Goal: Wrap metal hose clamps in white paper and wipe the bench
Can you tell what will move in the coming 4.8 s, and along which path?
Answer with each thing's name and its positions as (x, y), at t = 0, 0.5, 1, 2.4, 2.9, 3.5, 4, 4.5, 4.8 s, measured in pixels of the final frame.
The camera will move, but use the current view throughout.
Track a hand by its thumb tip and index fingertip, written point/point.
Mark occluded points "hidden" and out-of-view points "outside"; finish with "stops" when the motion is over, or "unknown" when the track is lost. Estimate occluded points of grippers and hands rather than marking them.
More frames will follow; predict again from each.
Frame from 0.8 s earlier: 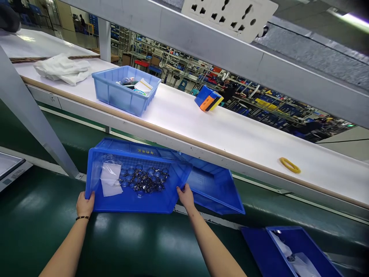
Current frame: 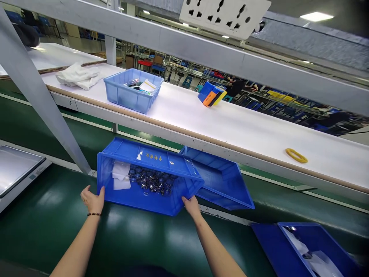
blue bin of metal hose clamps: (149, 177) (146, 177) (144, 176) (148, 187) (144, 180) stops
clear plastic packet of white papers: (121, 170) (123, 173) hidden (191, 239) (197, 220) stops
stack of white wrapping papers: (122, 182) (122, 182) (122, 182) (122, 182) (123, 186) (124, 192) (147, 249) (129, 243) (128, 241)
left hand: (105, 188)/(93, 185) (128, 162)/(123, 158) unknown

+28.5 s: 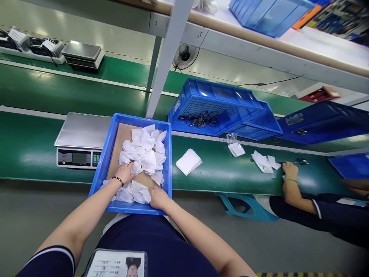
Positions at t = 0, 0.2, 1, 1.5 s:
left hand: (134, 174)/(133, 163) (135, 175)/(134, 166) (142, 189)/(148, 177) (137, 165)/(140, 162)
right hand: (152, 201)/(149, 193) (145, 200)/(149, 190) (149, 170)/(155, 159) (146, 177)/(140, 173)

